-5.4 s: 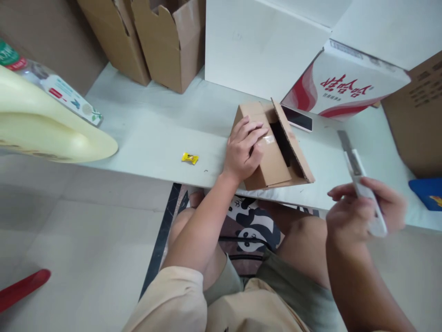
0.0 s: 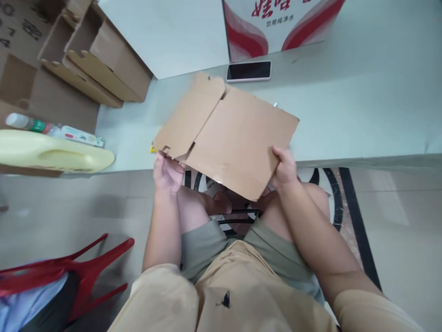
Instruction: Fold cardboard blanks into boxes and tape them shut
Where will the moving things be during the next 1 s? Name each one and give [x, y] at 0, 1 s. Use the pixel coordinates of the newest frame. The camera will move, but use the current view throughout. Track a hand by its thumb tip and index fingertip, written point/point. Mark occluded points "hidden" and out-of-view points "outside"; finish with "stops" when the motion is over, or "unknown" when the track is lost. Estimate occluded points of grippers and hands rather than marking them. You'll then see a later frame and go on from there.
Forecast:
small brown cardboard box: [228, 136] outside
left hand: [164, 153]/[170, 143] [169, 129]/[188, 131]
right hand: [271, 146]/[265, 146] [424, 29]/outside

